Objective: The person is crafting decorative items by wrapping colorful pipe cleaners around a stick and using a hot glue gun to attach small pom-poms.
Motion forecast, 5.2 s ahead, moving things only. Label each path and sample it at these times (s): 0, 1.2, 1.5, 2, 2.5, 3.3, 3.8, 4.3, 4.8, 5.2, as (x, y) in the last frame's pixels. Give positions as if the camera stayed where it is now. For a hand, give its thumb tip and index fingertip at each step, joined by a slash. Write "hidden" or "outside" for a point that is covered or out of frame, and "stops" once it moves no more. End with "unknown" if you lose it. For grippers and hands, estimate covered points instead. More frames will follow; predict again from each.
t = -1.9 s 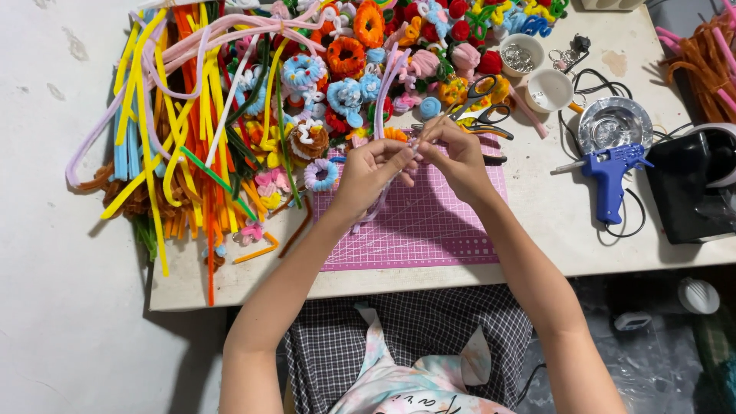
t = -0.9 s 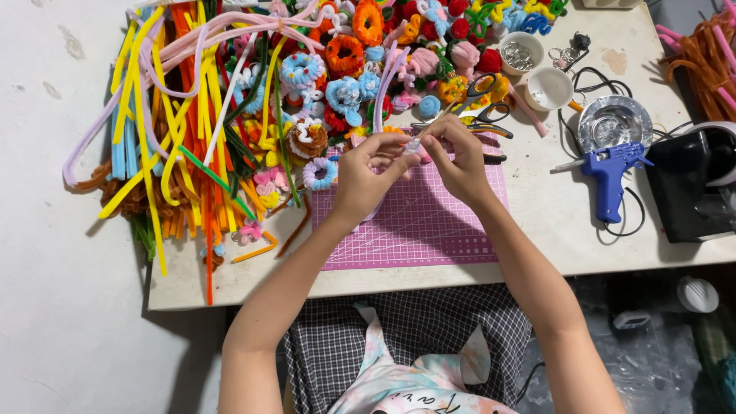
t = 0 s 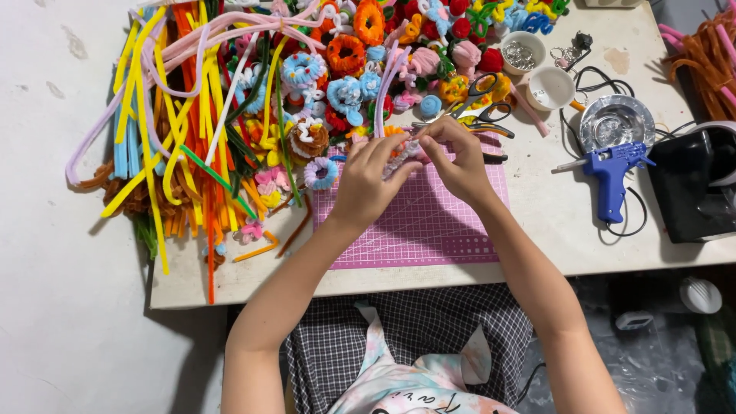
white pipe cleaner: (403, 155) (410, 151) (419, 178) (421, 214) (406, 154) (426, 188) (407, 147) (413, 143) (416, 144) (424, 177)
thin wooden stick: (435, 120) (425, 126) (430, 157) (438, 208) (423, 131) (438, 185) (420, 130) (414, 133) (424, 134) (427, 166)
left hand: (421, 165)/(411, 136) (404, 144)/(414, 163) (417, 165)/(422, 185) (419, 205)/(414, 226) (394, 149)/(402, 165) (411, 184)/(412, 194) (403, 152)/(403, 166) (409, 153)/(403, 148) (408, 148)/(412, 160) (418, 174)/(424, 192)
right hand: (419, 138)/(420, 145) (423, 140)/(412, 152) (438, 163)/(423, 161) (428, 208)/(422, 205) (419, 146)/(421, 140) (434, 188)/(446, 144) (418, 143)/(425, 146) (431, 148)/(428, 131) (434, 134)/(429, 140) (439, 162)/(433, 162)

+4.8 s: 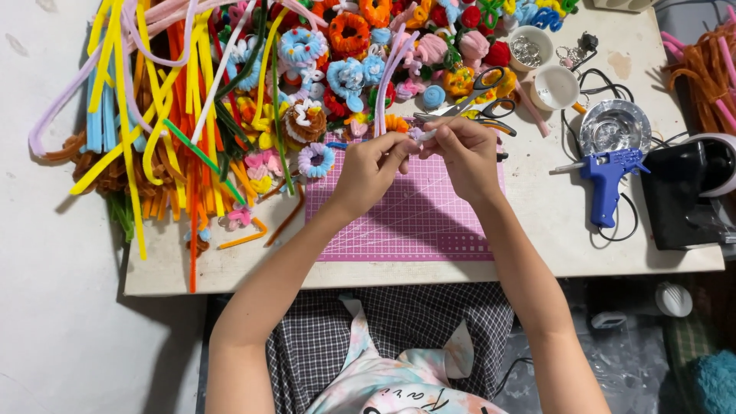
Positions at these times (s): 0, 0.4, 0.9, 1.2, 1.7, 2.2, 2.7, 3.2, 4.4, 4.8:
white pipe cleaner: (421, 136) (428, 171) (430, 157) (444, 177) (402, 109) (409, 133) (406, 109) (418, 115) (427, 96) (417, 132)
thin wooden stick: (444, 127) (446, 162) (455, 134) (508, 130) (500, 57) stops
left hand: (414, 140)/(417, 152) (423, 167)/(428, 187) (426, 158)/(434, 183) (436, 181)/(435, 203) (387, 120)/(398, 106) (384, 114)/(396, 106) (381, 114)/(382, 102) (387, 117)/(387, 109) (352, 98)/(354, 93) (387, 120)/(391, 115)
right hand: (439, 127)/(434, 133) (444, 157)/(437, 156) (457, 119)/(450, 129) (578, 85)/(566, 79) (450, 103)/(453, 76) (436, 118)/(434, 98) (443, 109)/(450, 82) (465, 103)/(461, 93) (532, 88)/(532, 76) (414, 141)/(422, 116)

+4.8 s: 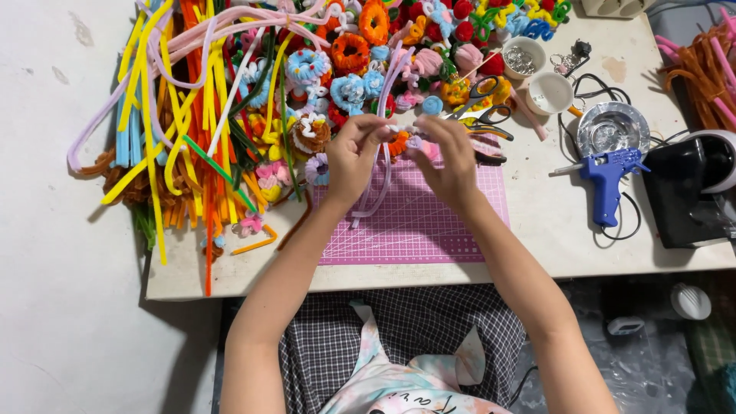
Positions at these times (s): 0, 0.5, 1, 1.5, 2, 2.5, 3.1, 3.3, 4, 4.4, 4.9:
white pipe cleaner: (412, 138) (483, 165) (476, 178) (400, 141) (409, 138) (409, 175) (441, 188) (432, 181) (429, 188) (434, 185) (391, 184)
left hand: (383, 128)/(386, 123) (397, 143)/(402, 140) (401, 141)/(398, 138) (396, 137)/(392, 139) (406, 135)/(405, 134) (407, 137)/(404, 135) (408, 142)/(406, 138) (411, 135)/(414, 126) (411, 140)/(410, 136) (414, 141)/(414, 139) (408, 134)/(413, 133)
right hand: (409, 147)/(416, 123) (410, 141)/(407, 138) (400, 148)/(397, 140) (408, 144)/(401, 136) (404, 140)/(404, 133) (403, 143)/(403, 137) (412, 146)/(410, 137) (417, 138)/(420, 128) (409, 145)/(410, 138) (414, 138)/(415, 132) (410, 141)/(410, 135)

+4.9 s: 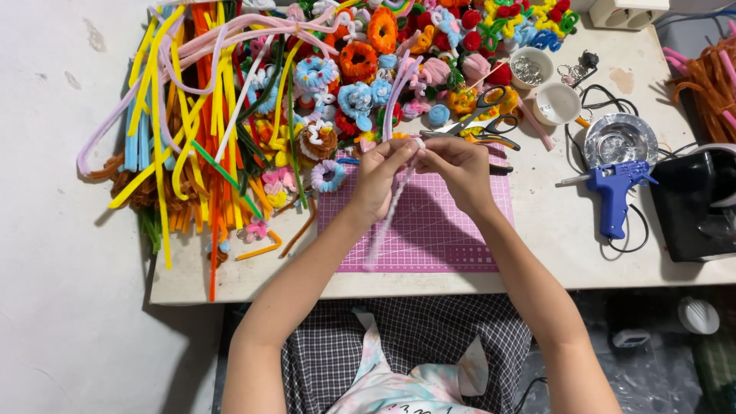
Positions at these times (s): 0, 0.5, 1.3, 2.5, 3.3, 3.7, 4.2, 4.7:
white pipe cleaner: (398, 193) (427, 197) (418, 194) (420, 186) (421, 181) (415, 176) (417, 155) (419, 151)

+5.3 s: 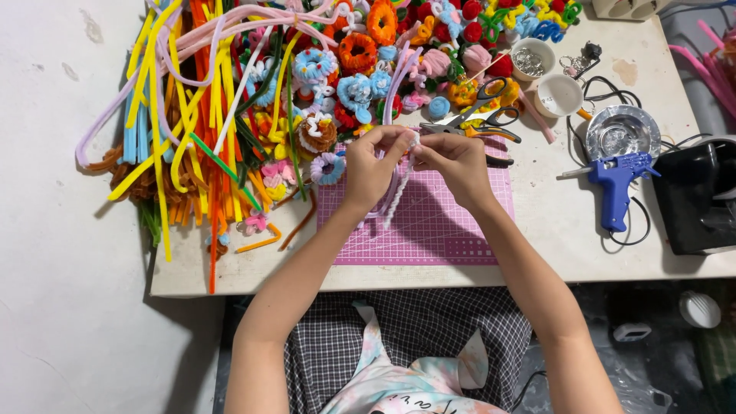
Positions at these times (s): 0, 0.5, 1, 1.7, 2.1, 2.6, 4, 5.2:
white pipe cleaner: (409, 161) (413, 151) (417, 166) (411, 143) (420, 141) (414, 143) stops

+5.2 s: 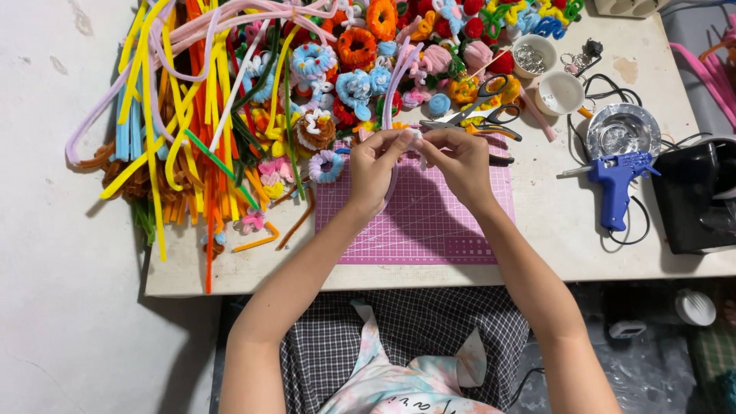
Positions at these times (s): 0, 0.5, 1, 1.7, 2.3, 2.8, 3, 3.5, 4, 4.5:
white pipe cleaner: (414, 138) (412, 141) (414, 136) (408, 137) (409, 142) (406, 151) (401, 139) stops
blue hot glue gun: (615, 178) (615, 178) (615, 178) (615, 178) (615, 178) (615, 178) (615, 178) (617, 178) (535, 153) (456, 158)
left hand: (412, 131)/(413, 131) (415, 148)/(415, 138) (421, 134)/(417, 130) (415, 134)/(412, 130) (410, 134)/(408, 132) (412, 143)/(406, 141) (405, 130)/(400, 131) (399, 128)/(395, 126) (404, 125)/(404, 125) (396, 119)/(402, 121)
right hand: (413, 143)/(417, 137) (416, 144)/(418, 140) (415, 141)/(417, 133) (410, 145)/(412, 138) (409, 148)/(411, 141) (409, 152)/(416, 146) (440, 129)/(453, 111) (596, 198)/(636, 196) (498, 169)/(505, 148) (457, 180)/(432, 164)

